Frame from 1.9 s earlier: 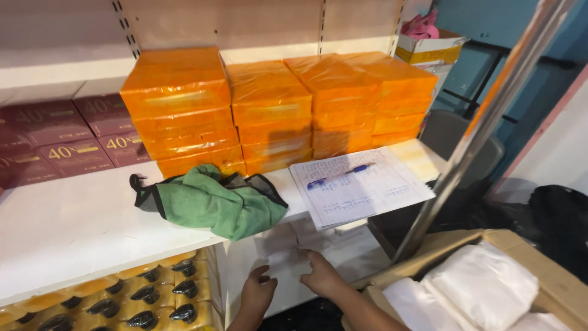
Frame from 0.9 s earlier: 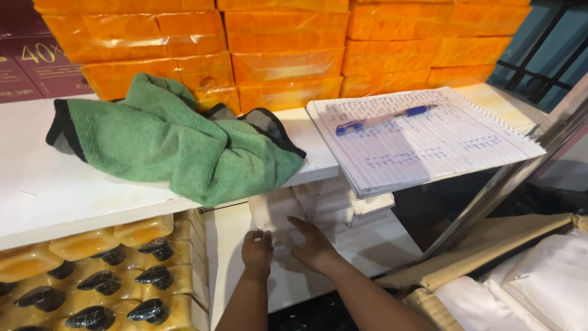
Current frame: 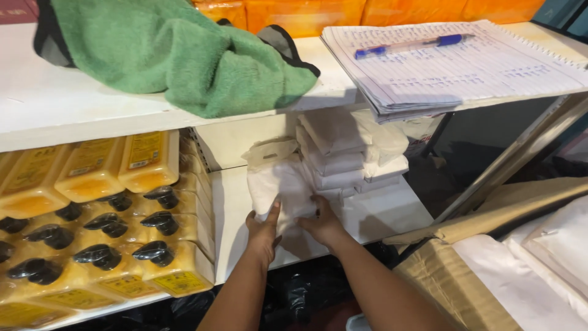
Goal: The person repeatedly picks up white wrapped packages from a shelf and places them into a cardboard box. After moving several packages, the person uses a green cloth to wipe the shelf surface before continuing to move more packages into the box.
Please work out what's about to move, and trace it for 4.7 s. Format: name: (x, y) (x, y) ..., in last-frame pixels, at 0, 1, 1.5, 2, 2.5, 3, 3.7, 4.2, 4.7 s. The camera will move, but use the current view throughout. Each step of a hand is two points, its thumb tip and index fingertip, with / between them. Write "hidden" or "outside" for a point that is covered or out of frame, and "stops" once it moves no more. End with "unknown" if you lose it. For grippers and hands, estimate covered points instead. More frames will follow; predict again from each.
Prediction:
white wrapped package: (280, 190) (314, 232) outside hidden outside outside outside outside outside
left hand: (279, 203)/(253, 212) (296, 259)/(275, 208) outside/(551, 171) unknown
right hand: (297, 222)/(314, 196) (325, 201)/(332, 222) outside unknown

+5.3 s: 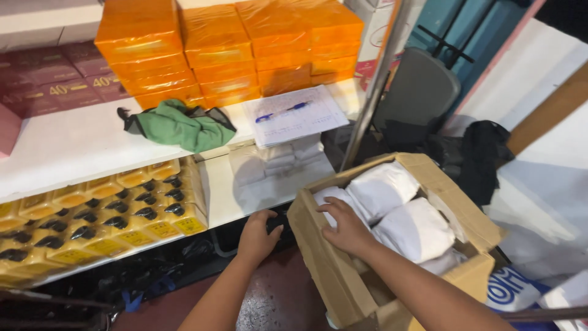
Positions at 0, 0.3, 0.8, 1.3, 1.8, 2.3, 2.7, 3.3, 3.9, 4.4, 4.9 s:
white wrapped package: (247, 165) (247, 165) (247, 165) (247, 165) (248, 162) (252, 184) (253, 194) (247, 214) (280, 218) (404, 211) (460, 211)
left hand: (280, 228)/(273, 214) (255, 214)/(244, 198) (248, 203)/(239, 182) (252, 195)/(234, 177) (255, 189)/(235, 177) (255, 203)/(243, 206) (250, 207)/(237, 214) (241, 233)/(237, 219) (263, 238)/(261, 214) (378, 235)/(367, 192) (429, 227)/(413, 192)
right hand: (324, 229)/(320, 210) (278, 217)/(271, 194) (262, 189)/(276, 169) (253, 176)/(269, 164) (256, 178)/(271, 165) (260, 191)/(277, 191) (260, 201)/(270, 202) (256, 221)/(261, 213) (295, 229)/(304, 212) (431, 237)/(421, 213) (498, 243)/(478, 217)

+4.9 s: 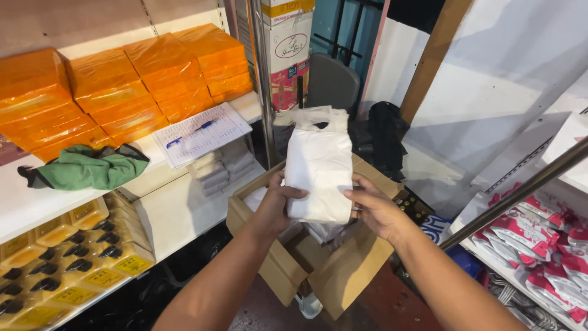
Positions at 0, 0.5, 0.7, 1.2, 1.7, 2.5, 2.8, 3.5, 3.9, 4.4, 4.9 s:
white wrapped package: (319, 175) (279, 207) (277, 210) (280, 213) (280, 211) (285, 212) (285, 209) (283, 207) (287, 209) (285, 209) (252, 186)
left hand: (304, 193)/(295, 171) (273, 216)/(262, 209) (268, 218)/(258, 211) (265, 229)/(269, 224) (247, 201)/(246, 195) (259, 194)/(261, 190) (264, 201)/(260, 183) (261, 220)/(262, 188) (285, 232)/(279, 199) (284, 244)/(275, 209) (161, 208)/(138, 180)
right hand: (347, 190)/(341, 176) (299, 213)/(304, 205) (294, 214)/(297, 206) (296, 213)/(300, 205) (279, 214)/(308, 212) (273, 224)/(287, 202) (272, 221)/(287, 204) (280, 224)/(289, 197) (296, 230)/(298, 197) (292, 243)/(290, 208) (218, 226)/(213, 197)

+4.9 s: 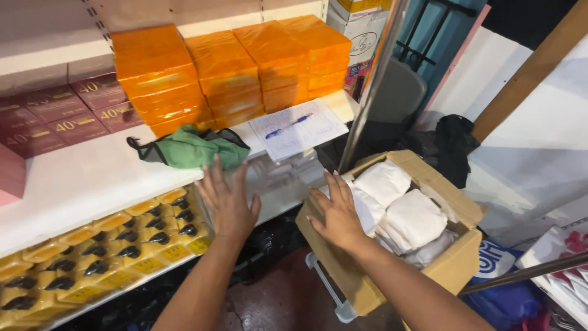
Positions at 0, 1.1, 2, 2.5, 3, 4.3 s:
green cloth with black trim: (193, 148) (244, 196) (261, 194) (259, 203) (303, 182) (242, 200)
left hand: (257, 194)/(244, 162) (252, 222)/(244, 202) (244, 214)/(240, 200) (243, 209)/(241, 192) (244, 217)/(240, 191) (234, 216)/(217, 196)
right hand: (311, 219)/(311, 189) (253, 199)/(266, 190) (257, 210)/(258, 193) (254, 220)/(250, 195) (290, 185)/(298, 172) (245, 213)/(235, 196)

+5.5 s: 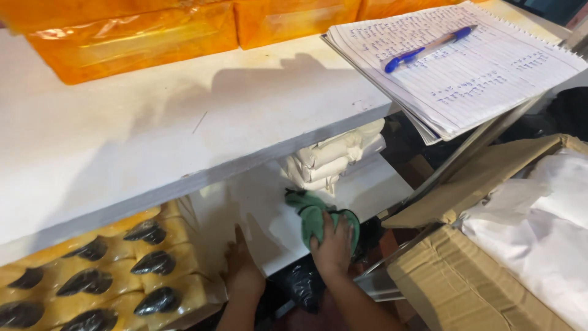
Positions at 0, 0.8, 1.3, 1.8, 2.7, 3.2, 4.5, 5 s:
white wrapped package: (329, 150) (329, 150) (329, 150) (329, 150) (329, 150) (329, 150) (329, 150) (391, 163)
green cloth with black trim: (326, 223) (352, 227) (310, 227) (273, 212) (266, 197) (308, 226) (383, 218) (396, 195)
left hand: (255, 267)/(234, 224) (287, 289)/(276, 242) (294, 268)/(265, 226) (272, 272)/(266, 269) (283, 280)/(267, 246) (279, 280)/(261, 267) (326, 196)/(304, 186) (327, 157)/(323, 150)
right hand: (310, 239)/(322, 212) (342, 248)/(348, 226) (308, 245)/(316, 212) (263, 233)/(260, 207) (269, 226)/(261, 203) (302, 258)/(306, 230) (384, 220)/(414, 202) (404, 190)/(415, 161)

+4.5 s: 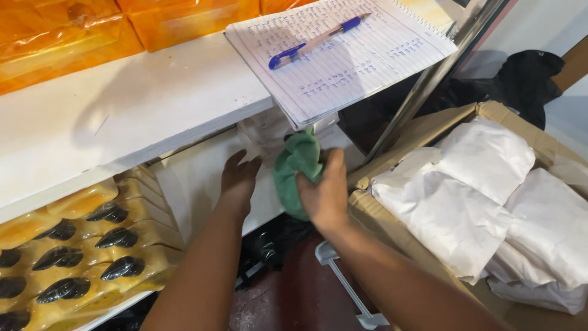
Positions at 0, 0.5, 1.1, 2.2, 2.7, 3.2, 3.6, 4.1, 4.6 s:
white wrapped package: (268, 124) (281, 127) (287, 122) (281, 145) (276, 154) (272, 155) (269, 154) (296, 185) (474, 196)
green cloth with black trim: (298, 173) (314, 152) (319, 134) (315, 139) (314, 145) (320, 141) (325, 140) (397, 154) outside
left hand: (259, 159)/(244, 151) (266, 123)/(264, 117) (265, 91)/(264, 93) (252, 105)/(255, 105) (254, 116)/(259, 120) (253, 136)/(252, 143) (265, 156)/(254, 152) (279, 198)/(273, 177) (448, 203)/(405, 173)
right hand: (299, 175)/(323, 157) (321, 147)/(328, 120) (325, 132)/(343, 107) (321, 134)/(337, 115) (319, 139)/(340, 116) (327, 136)/(348, 117) (330, 137)/(351, 119) (398, 157)/(427, 144) outside

